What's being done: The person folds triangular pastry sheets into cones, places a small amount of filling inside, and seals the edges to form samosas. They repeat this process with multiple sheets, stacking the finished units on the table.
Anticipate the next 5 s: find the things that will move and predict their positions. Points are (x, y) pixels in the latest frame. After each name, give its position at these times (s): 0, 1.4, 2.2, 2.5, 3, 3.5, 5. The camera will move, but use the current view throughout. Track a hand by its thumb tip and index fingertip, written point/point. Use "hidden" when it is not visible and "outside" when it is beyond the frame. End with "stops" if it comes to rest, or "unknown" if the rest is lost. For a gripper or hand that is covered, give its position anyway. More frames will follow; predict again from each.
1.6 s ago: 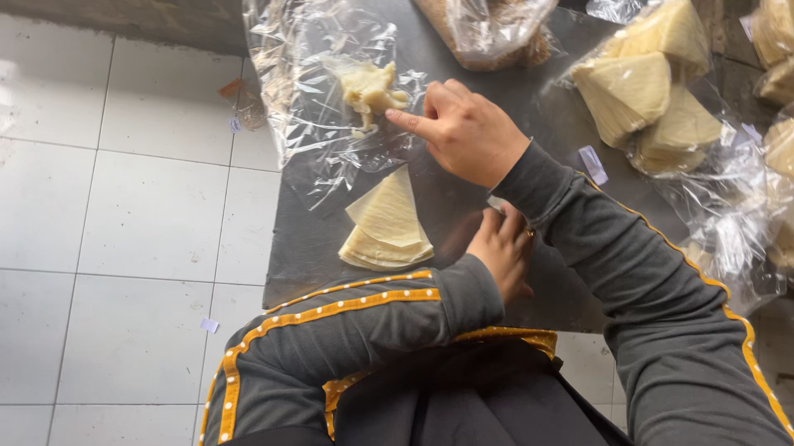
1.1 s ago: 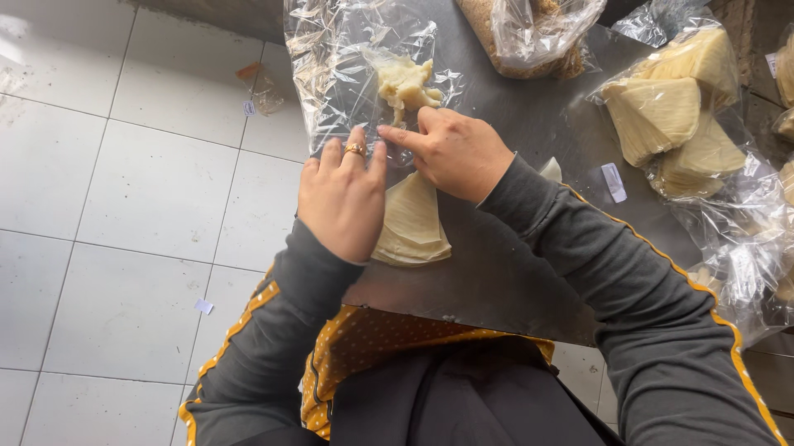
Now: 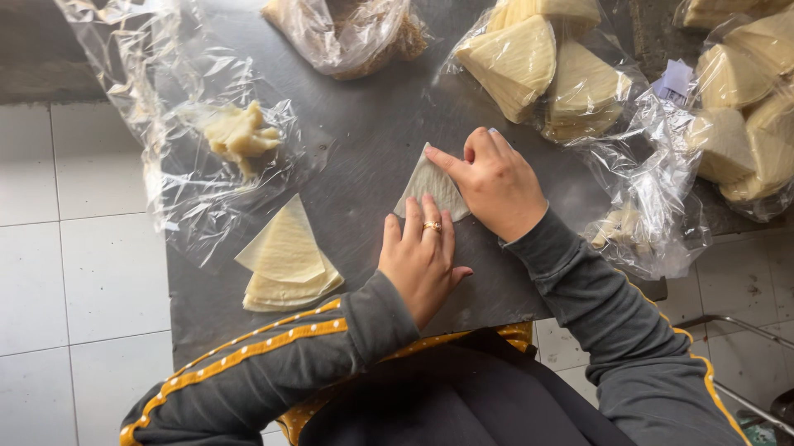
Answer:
small white paper label: hidden (503, 132) (404, 10) outside outside (420, 103) (454, 192)
small portion of brown filling: hidden hidden hidden hidden outside (417, 100) (430, 198)
left hand: (466, 269)/(443, 204) (465, 265)/(444, 209) (474, 275)/(446, 218) (473, 274)/(447, 215) (474, 273)/(447, 215) (412, 218)/(399, 195) (369, 174)/(362, 176)
right hand: (460, 169)/(427, 149) (515, 134)/(526, 98) (414, 16)/outside outside outside (439, 101)/(479, 6) (463, 198)/(468, 157)

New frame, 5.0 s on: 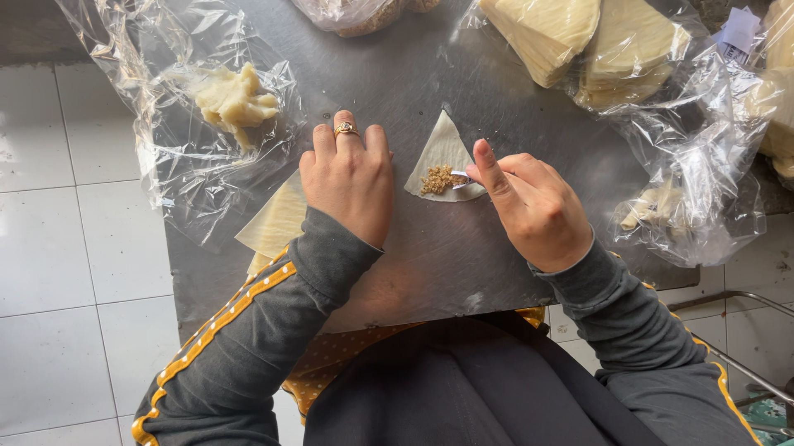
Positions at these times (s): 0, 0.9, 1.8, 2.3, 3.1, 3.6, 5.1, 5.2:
small white paper label: (462, 177) hidden (518, 146) stops
left hand: (372, 151)/(365, 153) (423, 199)/(416, 157) (430, 181)/(433, 169) (426, 191)/(429, 176) (425, 180)/(429, 173) (429, 194)/(433, 169) (432, 184)/(429, 158) (423, 177)/(425, 163)
right hand: (473, 182)/(478, 138) (467, 202)/(480, 120) (450, 191)/(462, 127) (444, 198)/(455, 134) (460, 186)/(466, 131) (452, 189)/(455, 138) unknown

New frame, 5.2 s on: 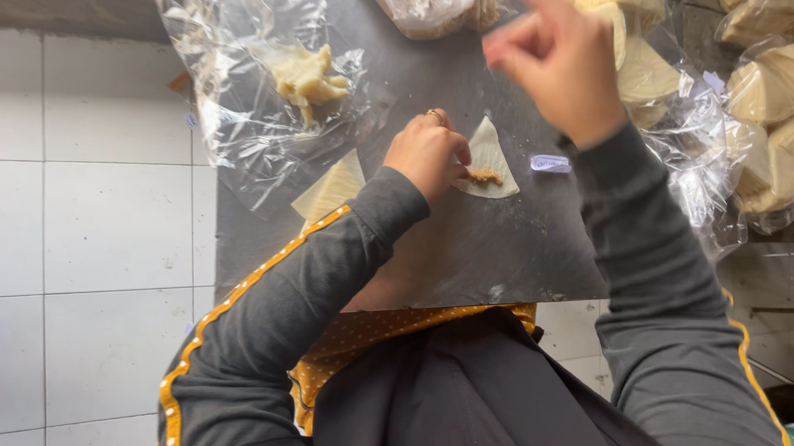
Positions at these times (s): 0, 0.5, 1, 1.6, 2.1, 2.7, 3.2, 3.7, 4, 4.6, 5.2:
left hand: (461, 175)/(464, 162) (459, 171)/(461, 166) (473, 179)/(468, 165) (475, 170)/(474, 164) (453, 179)/(438, 170) (451, 176)/(439, 168) (451, 183)/(435, 182) (455, 179)/(439, 177) (456, 173)/(447, 174) (467, 181)/(472, 178) (468, 193)/(474, 181)
right hand: (507, 58)/(510, 33) (507, 177)/(509, 128) (504, 173)/(508, 126) (503, 174)/(507, 131) (512, 175)/(514, 134) (489, 177)/(471, 156) (519, 187)/(537, 135) (499, 186)/(535, 128) (498, 183)/(533, 129) (495, 184)/(513, 134) (494, 187)/(497, 147)

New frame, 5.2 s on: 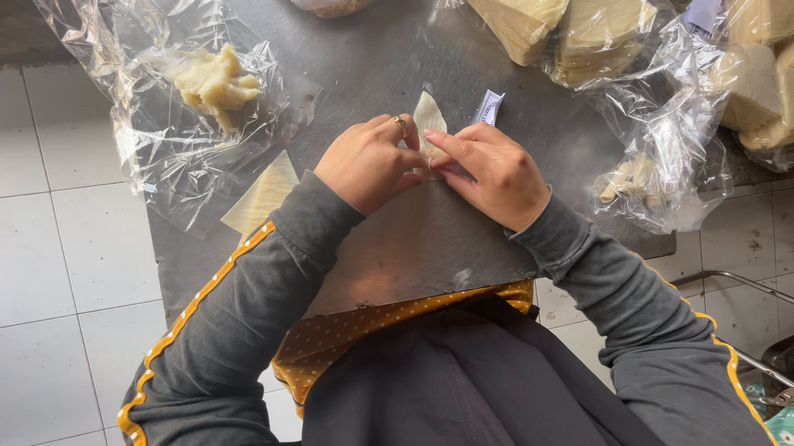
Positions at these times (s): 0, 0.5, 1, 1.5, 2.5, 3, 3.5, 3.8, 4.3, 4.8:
small white paper label: (489, 109) (489, 109) (489, 109) (489, 109) (489, 109) (489, 109) (485, 75) (478, 82) (447, 81) (447, 81)
left hand: (418, 181)/(423, 167) (414, 174)/(422, 173) (421, 185)/(416, 168) (423, 156)/(416, 157) (421, 167)/(414, 165) (419, 148)/(416, 147) (421, 156)/(416, 154) (425, 158)/(424, 156) (424, 154)/(412, 154) (426, 159)/(423, 155)
right hand: (444, 171)/(429, 130) (450, 175)/(429, 153) (446, 166)/(439, 120) (440, 161)/(445, 99) (445, 164)/(442, 120) (443, 144)/(453, 87) (446, 155)/(448, 108) (444, 160)/(448, 118) (441, 158)/(452, 128) (441, 158)/(443, 136)

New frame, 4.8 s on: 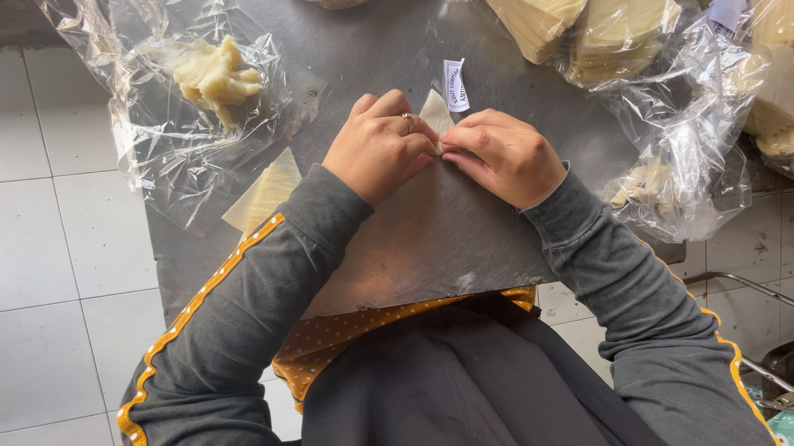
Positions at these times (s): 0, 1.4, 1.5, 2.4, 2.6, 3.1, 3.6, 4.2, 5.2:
triangular pastry sheet: (435, 124) (431, 120) (433, 119) (434, 121) (435, 118) (432, 115) (437, 113) (435, 109) (433, 102)
left hand: (430, 158)/(427, 154) (422, 146)/(418, 145) (420, 140)/(419, 143) (429, 137)/(420, 134) (426, 132)/(419, 138) (418, 120)/(415, 126) (423, 120)/(420, 128) (418, 113)/(416, 121) (423, 107)/(417, 112)
right hand: (446, 158)/(449, 136) (446, 144)/(448, 135) (445, 142)/(448, 133) (451, 137)/(453, 128) (453, 126)/(460, 111) (446, 130)/(453, 111) (451, 123)/(463, 98) (450, 109)/(456, 94) (447, 105)/(455, 88)

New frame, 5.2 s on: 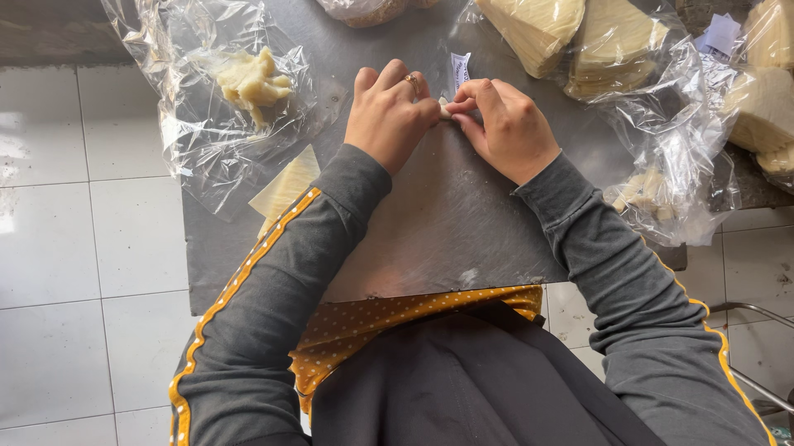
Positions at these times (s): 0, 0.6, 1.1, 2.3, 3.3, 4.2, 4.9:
triangular pastry sheet: (445, 111) (445, 105) (449, 100) (433, 94) (486, 170) (636, 255) (710, 265)
left hand: (436, 116)/(431, 120) (439, 109)/(428, 113) (431, 101)/(434, 107) (392, 99)/(409, 83) (479, 183)/(492, 166) (449, 129)/(462, 94) (452, 124)/(463, 106)
right hand: (457, 114)/(465, 98) (458, 105)/(464, 88) (458, 98)/(464, 83) (450, 98)/(458, 70) (508, 165)/(525, 120) (654, 277)/(695, 224) (726, 282)/outside

